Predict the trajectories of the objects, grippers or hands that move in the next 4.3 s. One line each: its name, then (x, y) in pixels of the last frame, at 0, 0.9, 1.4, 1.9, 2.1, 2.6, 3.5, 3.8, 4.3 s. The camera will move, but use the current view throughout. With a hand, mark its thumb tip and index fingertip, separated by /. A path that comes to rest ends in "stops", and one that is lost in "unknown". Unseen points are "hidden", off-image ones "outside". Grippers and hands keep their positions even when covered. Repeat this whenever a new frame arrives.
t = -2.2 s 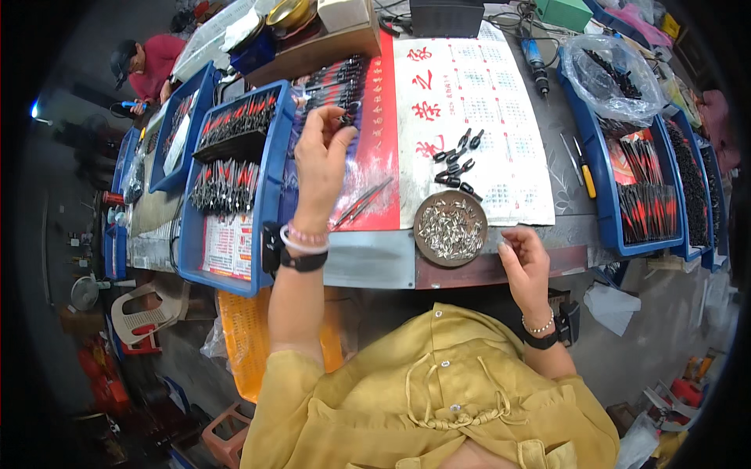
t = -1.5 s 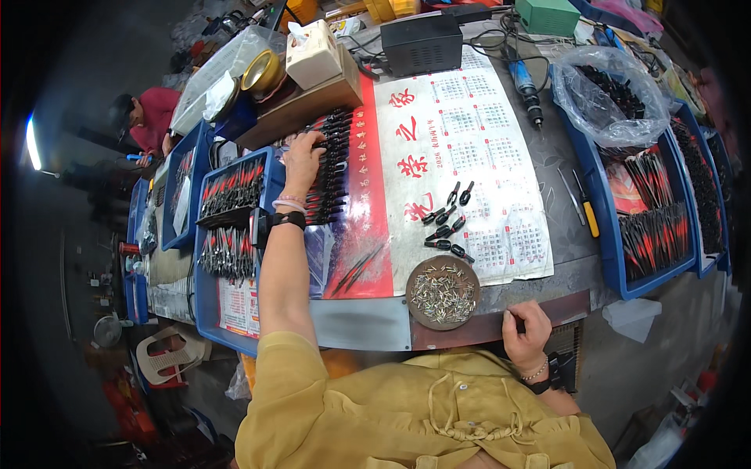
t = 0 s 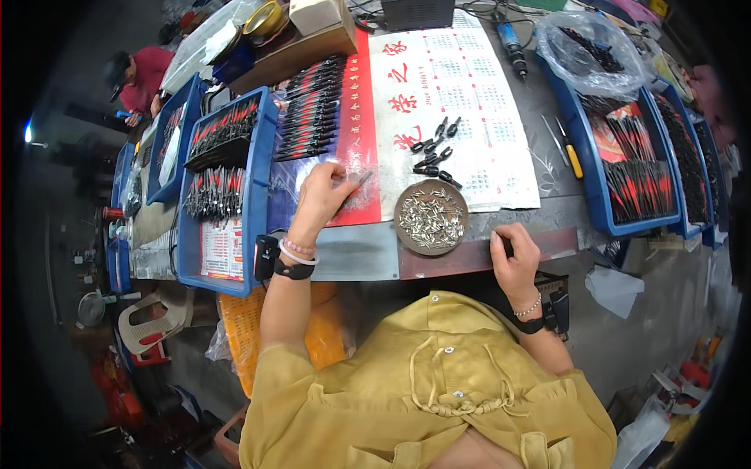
grey and red compass leg: (345, 184) (334, 190) (516, 255) (504, 234) (390, 173) (336, 177) (333, 190) stops
left hand: (353, 182)/(340, 174) (335, 193)/(333, 192) (505, 258)/(501, 252) (490, 240)/(488, 232) (384, 179)/(382, 173) (334, 175)/(331, 172) (617, 140)/(622, 129) (617, 149)/(621, 137) (598, 147)/(605, 142)
right hand: (497, 235)/(498, 233) (554, 227)/(554, 220) (522, 256)/(513, 243) (534, 240)/(529, 239) (550, 237)/(548, 233) (535, 237)/(536, 232) (525, 250)/(527, 241) stops

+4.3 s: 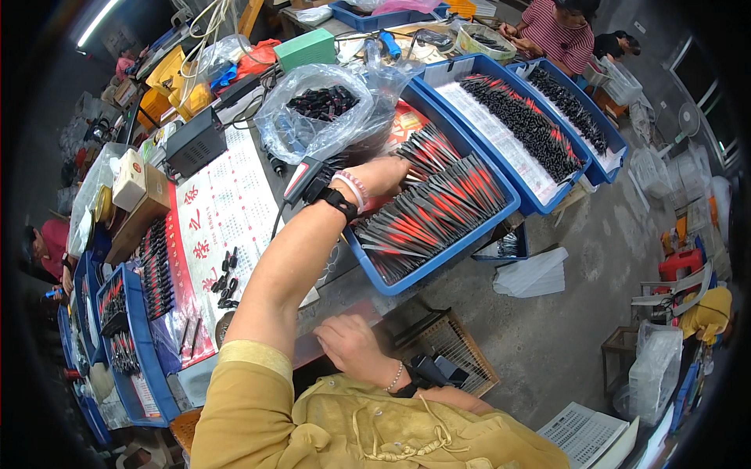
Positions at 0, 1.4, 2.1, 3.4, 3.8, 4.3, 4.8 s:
grey and red compass leg: (183, 337) (183, 337) (183, 337) (183, 337) (183, 337) (193, 328) (179, 369)
bunch of grey and red compass legs: (412, 165) (298, 230) (286, 267) (278, 268) (278, 268) (281, 256) (281, 251)
left hand: (393, 188)/(399, 177) (287, 242)/(293, 236) (283, 269)/(291, 264) unknown
right hand: (326, 341)/(320, 332) (326, 338)/(321, 331) (326, 337)/(323, 331) (289, 351)/(287, 344) (269, 337)/(268, 333) (285, 270)/(281, 264) (280, 267)/(277, 259)

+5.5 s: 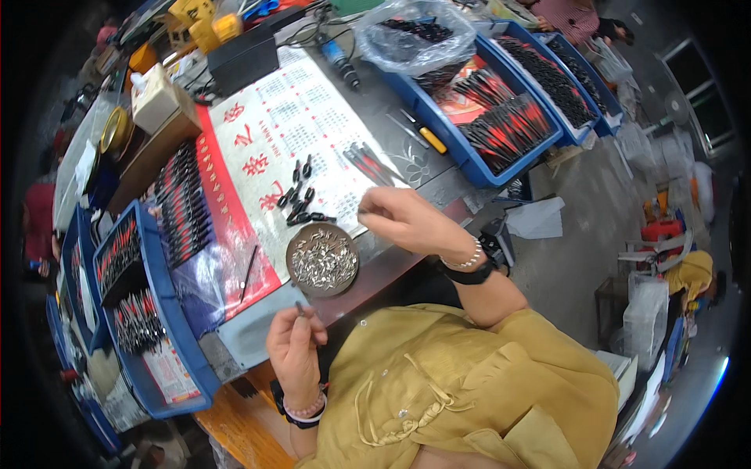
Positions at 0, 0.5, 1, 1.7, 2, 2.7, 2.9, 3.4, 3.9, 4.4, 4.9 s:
grey and red compass leg: (303, 314) (326, 302) (344, 306) (346, 310) (355, 332) (357, 317) (350, 320) (331, 334) (337, 335) (325, 337) (345, 338)
grey and red compass leg: (363, 218) (358, 318) (347, 296) (350, 307) (359, 331) (360, 316) (353, 319) (336, 333) (341, 335) (329, 337) (348, 338)
black plastic compass head: (322, 217) (322, 217) (322, 217) (322, 217) (322, 217) (322, 217) (322, 217) (319, 216) (332, 201) (338, 253) (343, 294)
left hand: (300, 318)/(307, 309) (326, 307)/(332, 295) (339, 316)/(343, 300) (348, 325)/(349, 314) (347, 306)/(350, 308) (338, 292)/(347, 295) (326, 290)/(348, 292) (315, 318)/(343, 322) (323, 315)/(347, 322) (306, 317)/(334, 319) (328, 317)/(354, 317)
right hand: (372, 222)/(372, 217) (354, 291)/(338, 295) (346, 302)/(344, 295) (345, 315)/(350, 306) (338, 290)/(350, 294) (334, 276)/(342, 282) (330, 278)/(341, 284) (329, 219)/(325, 215) (336, 208)/(337, 199) (344, 257)/(337, 246) (332, 277)/(329, 283)

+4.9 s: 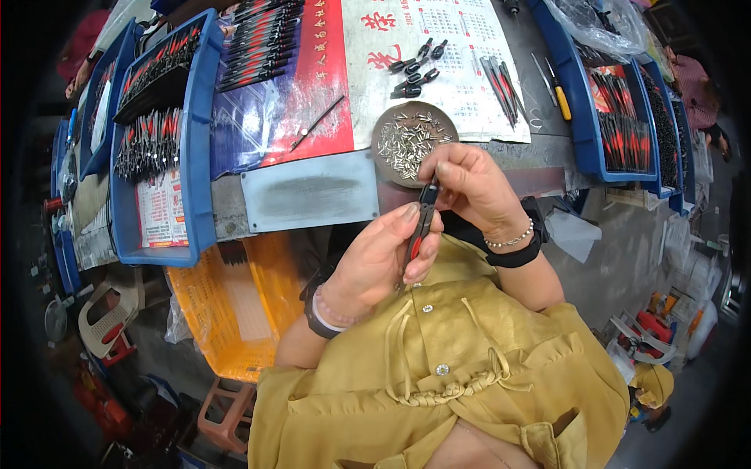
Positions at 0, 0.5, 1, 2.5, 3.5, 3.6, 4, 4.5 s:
grey and red compass leg: (414, 243) (416, 247) (419, 252) (390, 236) (395, 240) (396, 236) (394, 234) (402, 244)
grey and red compass leg: (420, 244) (421, 248) (424, 254) (395, 237) (400, 240) (401, 236) (397, 235) (405, 246)
black plastic compass head: (429, 192) (433, 203) (432, 215) (396, 197) (404, 200) (401, 199) (397, 192) (409, 206)
small silver screw: hidden hidden hidden hidden (431, 159) (418, 185) (400, 201) (408, 211)
left hand: (411, 208)/(437, 223) (411, 211)/(439, 226) (412, 205)/(440, 224) (379, 199)/(405, 205) (384, 195)/(414, 207) (384, 196)/(409, 204) (379, 194)/(400, 204) (398, 213)/(414, 209)
right hand: (437, 166)/(426, 172) (438, 167)/(428, 186) (433, 181)/(421, 198) (425, 137)/(428, 132) (442, 163)/(442, 159) (436, 181)/(437, 174) (413, 205)/(417, 195) (414, 213)/(413, 190)

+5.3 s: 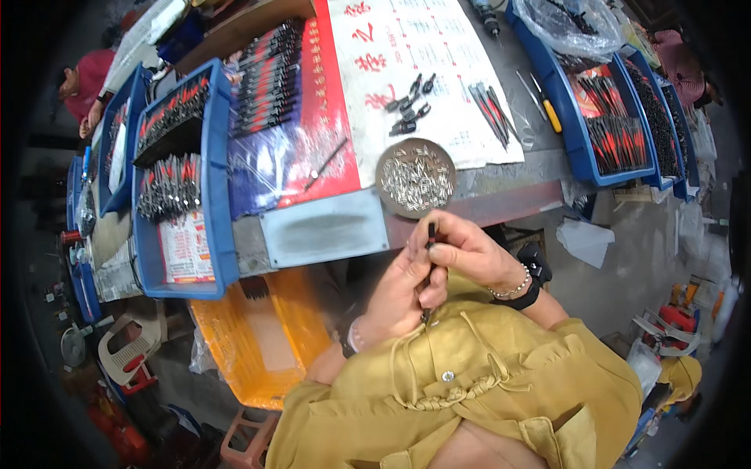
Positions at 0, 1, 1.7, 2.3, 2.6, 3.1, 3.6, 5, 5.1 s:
grey and red compass leg: (428, 285) (393, 273) (401, 267) (406, 265) (412, 278) (425, 274) (424, 281) stops
grey and red compass leg: (431, 286) (395, 273) (404, 267) (408, 264) (415, 279) (427, 275) (428, 282) (421, 285) (422, 285)
black plastic compass head: (432, 239) (392, 232) (398, 228) (404, 229) (417, 249) (432, 241) (432, 251) (424, 253) (425, 253)
small silver screw: hidden (418, 171) (404, 222) (408, 234) (420, 254) hidden hidden hidden hidden
left hand: (424, 250)/(440, 241) (375, 231)/(402, 238) (382, 226)/(407, 233) (387, 235)/(405, 230) (401, 246)/(423, 244) (420, 242)/(435, 249) (420, 247)/(440, 259) stops
right hand: (429, 249)/(420, 246) (430, 176)/(432, 175) (414, 222)/(412, 221) (416, 238)/(420, 231) (427, 253)/(410, 237) (436, 251)/(420, 241) (438, 227)/(427, 237) (429, 232)/(421, 245) (429, 232)/(420, 244)

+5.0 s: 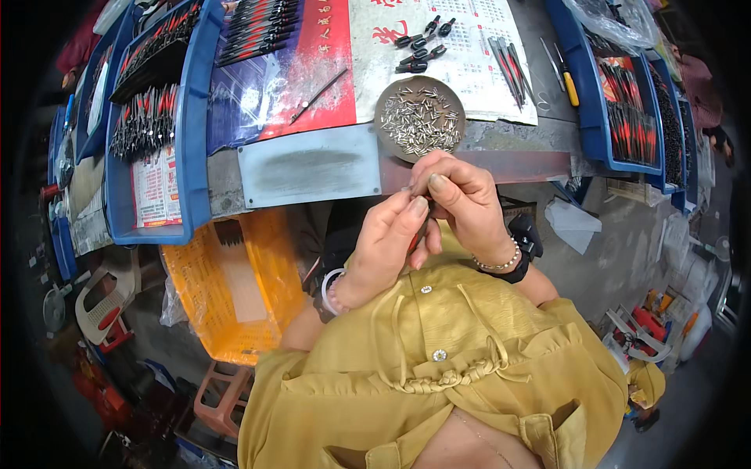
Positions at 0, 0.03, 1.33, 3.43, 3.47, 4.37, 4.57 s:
grey and red compass leg: (414, 238) (416, 238) outside hidden hidden hidden hidden
grey and red compass leg: (318, 96) (318, 96) (318, 96) (318, 96) (318, 96) (375, 187) (405, 205)
grey and red compass leg: (418, 239) (418, 240) outside hidden hidden hidden hidden
black plastic compass head: (425, 203) (425, 203) outside hidden hidden hidden hidden
left hand: (419, 197)/(438, 210) (420, 197)/(438, 210) outside (275, 9)/(277, 1) (280, 18)/(282, 10) (376, 196)/(380, 180) (402, 220)/(410, 210)
right hand: (433, 179)/(422, 193) (434, 178)/(422, 192) (494, 143)/(497, 138) (485, 141)/(490, 138) (485, 140)/(490, 138) (520, 74)/(521, 71) (499, 64)/(502, 62)

